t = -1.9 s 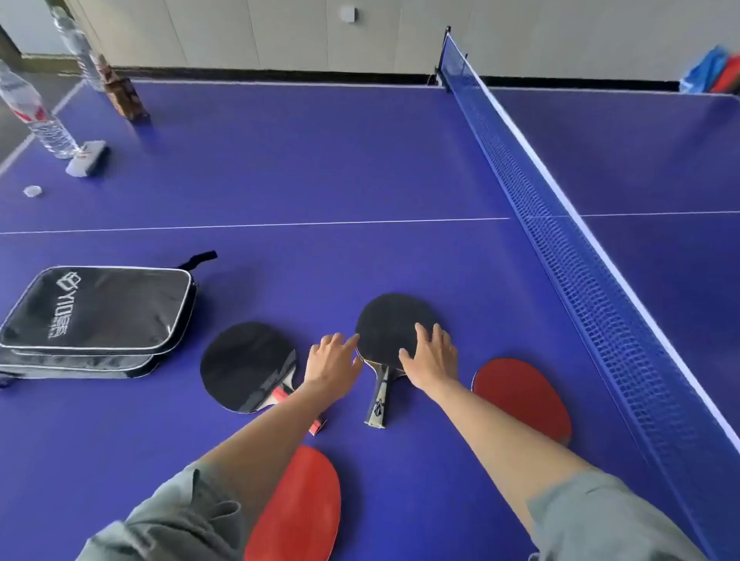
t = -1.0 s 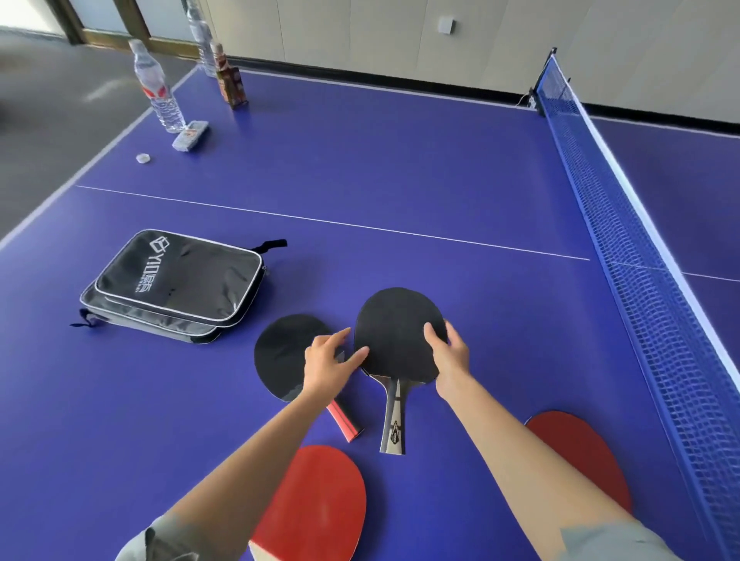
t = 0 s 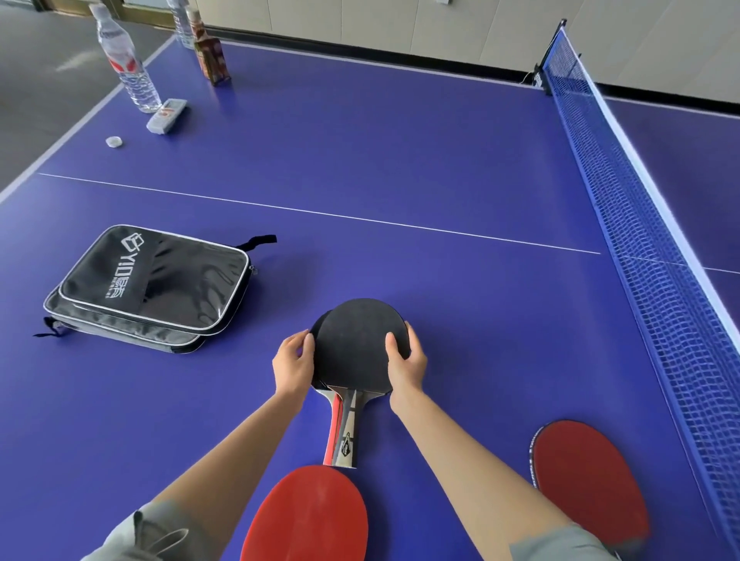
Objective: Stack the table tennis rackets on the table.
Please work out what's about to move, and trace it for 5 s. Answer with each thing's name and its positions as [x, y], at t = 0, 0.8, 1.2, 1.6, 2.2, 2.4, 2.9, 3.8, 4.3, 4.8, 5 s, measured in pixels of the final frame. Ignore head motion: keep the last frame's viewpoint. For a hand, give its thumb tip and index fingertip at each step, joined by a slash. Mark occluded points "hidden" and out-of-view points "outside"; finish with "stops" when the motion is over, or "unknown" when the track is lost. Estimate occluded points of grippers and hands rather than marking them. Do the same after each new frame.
red racket with red and black handle: [304, 532] [304, 532] [304, 532] [303, 534] [317, 543] [360, 530] [448, 475] [427, 399] [479, 388] stops
red racket with gray handle: [592, 493] [592, 493] [592, 493] [592, 493] [592, 493] [592, 493] [581, 495] [489, 392] [481, 400] stops
left hand: [308, 337]/[312, 332] [307, 345]/[304, 330] [282, 383]/[281, 373] [294, 508]/[279, 477] [321, 519]/[304, 504] [363, 506]/[353, 496] [455, 449]/[447, 444] [426, 363]/[422, 362] [468, 353]/[451, 345] [464, 359]/[448, 345] [462, 354]/[448, 341]
right hand: [390, 333]/[405, 323] [376, 345]/[396, 336] [383, 381]/[398, 371] [347, 518]/[369, 483] [350, 533]/[370, 509] [421, 514]/[425, 496] [561, 538]/[612, 488] [507, 393]/[513, 390] [523, 380]/[524, 368] [519, 379]/[522, 379] [521, 379]/[522, 382]

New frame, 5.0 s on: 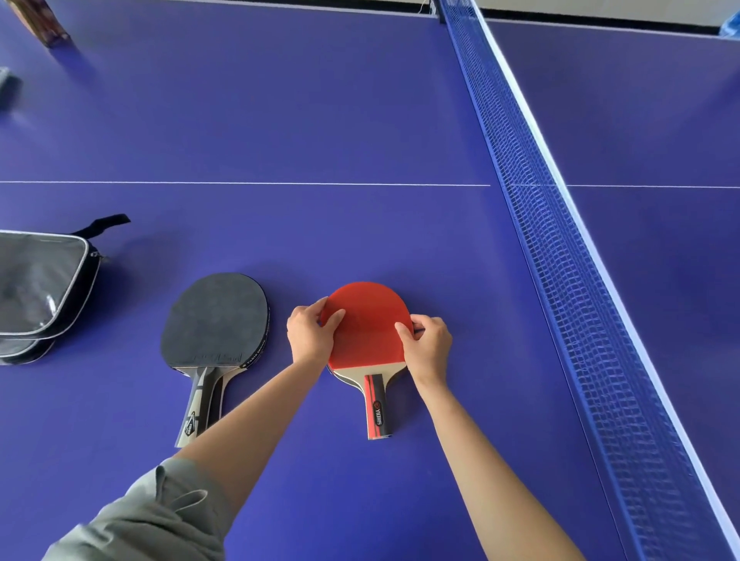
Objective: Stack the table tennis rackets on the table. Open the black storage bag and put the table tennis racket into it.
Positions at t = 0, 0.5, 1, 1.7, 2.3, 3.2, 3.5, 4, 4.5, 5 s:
red racket with red and black handle: [367, 340] [360, 338] [351, 326] stops
red racket with gray handle: [367, 350] [361, 347] [352, 336] stops
black storage bag with white logo: [29, 286] [29, 286] [29, 286] [29, 286] [29, 286] [11, 312] [14, 403] [32, 509] [20, 517] [21, 516]
left hand: [341, 308]/[329, 298] [326, 326]/[317, 314] [317, 318]/[323, 294] [120, 361]/[120, 327] outside outside outside outside outside/[27, 497] [44, 557]/[26, 494]
right hand: [400, 322]/[404, 325] [390, 335]/[405, 319] [380, 324]/[378, 288] [215, 341]/[208, 303] [8, 327]/[29, 286] [24, 339]/[39, 306] [32, 444]/[46, 405] outside/[69, 522] [112, 488]/[113, 456] [118, 482]/[123, 470]

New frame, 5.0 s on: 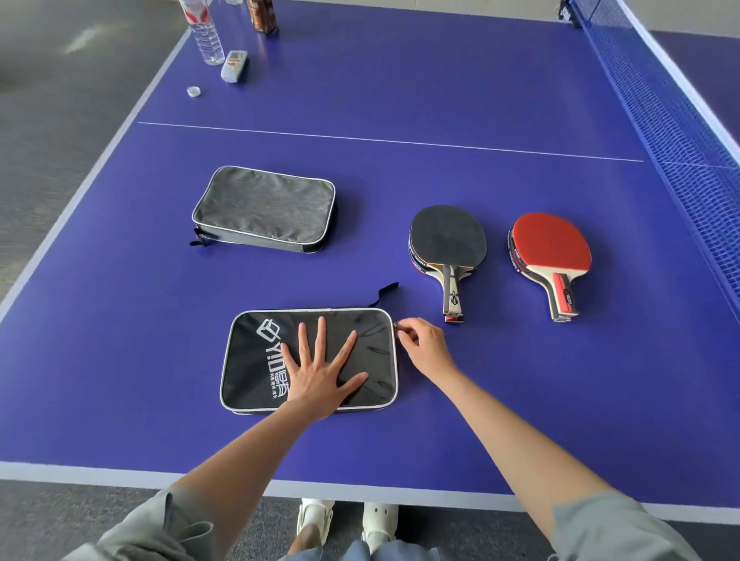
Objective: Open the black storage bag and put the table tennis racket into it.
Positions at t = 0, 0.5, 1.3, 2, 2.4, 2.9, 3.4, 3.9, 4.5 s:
black storage bag with white logo: [310, 359] [308, 359] [310, 357] [300, 352] [300, 352] [301, 351] [296, 343] [341, 370] [336, 361]
left hand: [365, 370]/[350, 327] [363, 370]/[350, 327] [367, 364]/[349, 323] [356, 342]/[356, 309] [355, 341]/[353, 307] [376, 348]/[373, 295] [368, 328]/[363, 296] [364, 336]/[358, 299] [361, 325]/[350, 292]
right hand: [402, 332]/[398, 328] [398, 335]/[389, 321] [412, 367]/[415, 379] [396, 299]/[395, 305] [398, 304]/[399, 312] [397, 307]/[398, 313] [383, 348]/[384, 354] [391, 304]/[390, 310] [411, 357]/[415, 368]

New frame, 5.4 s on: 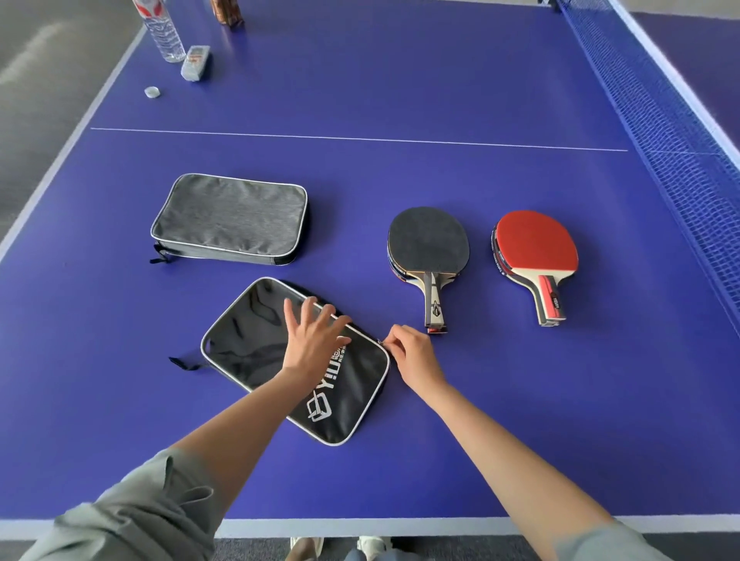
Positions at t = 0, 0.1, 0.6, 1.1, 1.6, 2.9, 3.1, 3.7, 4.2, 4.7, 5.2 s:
black storage bag with white logo: [296, 360] [298, 360] [293, 364] [286, 379] [291, 386] [297, 368] [282, 363] [264, 385] [281, 381] [284, 374] [287, 373]
left hand: [348, 337]/[349, 316] [353, 334]/[351, 316] [336, 320]/[330, 316] [346, 306]/[336, 306] [348, 306]/[343, 304] [306, 398]/[280, 397] [278, 402]/[248, 409] [257, 390]/[256, 347] [299, 394]/[297, 342] [312, 379]/[305, 320] [352, 358]/[348, 313]
right hand: [391, 341]/[393, 349] [391, 340]/[393, 347] [405, 368]/[407, 378] [398, 353]/[399, 362] [404, 360]/[395, 352] [392, 382]/[397, 348] [357, 357]/[368, 338] [374, 378]/[381, 382] [335, 370]/[340, 332] [354, 343]/[359, 309] [422, 304]/[447, 297]

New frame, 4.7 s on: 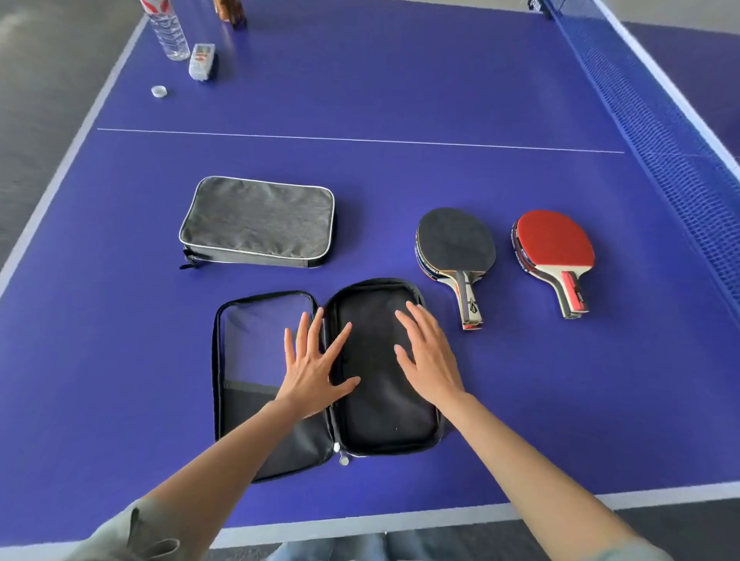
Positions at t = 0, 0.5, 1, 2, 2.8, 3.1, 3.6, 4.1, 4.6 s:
black racket with gray handle: [458, 251] [456, 250] [457, 258] [387, 346] [385, 346] [385, 346] [379, 348] stops
black racket with red handle: [453, 259] [452, 257] [443, 270] [379, 354] [380, 352] [380, 353] [377, 353] [377, 353] hidden
black storage bag with white logo: [330, 376] [329, 375] [328, 375] [327, 377] [327, 377] [327, 377] [331, 377] [327, 375] [384, 360]
left hand: [357, 380]/[347, 322] [392, 357]/[386, 314] [392, 356]/[386, 313] [348, 349]/[329, 333] [338, 350]/[328, 328] [337, 352]/[329, 329] [262, 360]/[229, 334] [228, 328]/[248, 326] [385, 331]/[384, 303]
right hand: [398, 343]/[400, 309] [454, 302]/[476, 294] [453, 310]/[467, 310] [383, 404]/[397, 397] [408, 344]/[429, 330] [408, 344]/[428, 324] [375, 355]/[400, 320] [374, 355]/[399, 322] [405, 342]/[410, 332]

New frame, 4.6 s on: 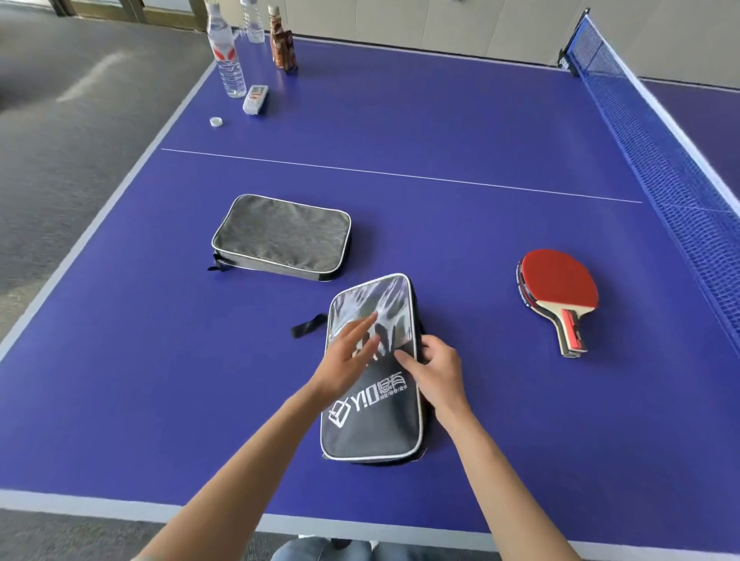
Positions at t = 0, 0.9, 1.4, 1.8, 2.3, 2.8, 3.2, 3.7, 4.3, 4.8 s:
black storage bag with white logo: [373, 368] [385, 378] [371, 368] [368, 367] [368, 367] [367, 365] [369, 367] [371, 366] [366, 365] [365, 365]
left hand: [377, 340]/[380, 316] [334, 388]/[338, 385] [300, 451]/[314, 428] [308, 437]/[304, 439] [321, 452]/[318, 464] [328, 457]/[330, 463] [327, 446]/[333, 455] [334, 451]/[336, 455] [332, 446]/[335, 452] [320, 447]/[323, 449]
right hand: [394, 353]/[401, 346] [414, 358]/[410, 333] [415, 371]/[416, 334] [339, 390]/[331, 364] [339, 387]/[331, 365] [339, 436]/[335, 441] [328, 457]/[326, 461] [335, 454]/[329, 451] [349, 451]/[342, 456] [329, 450]/[328, 451]

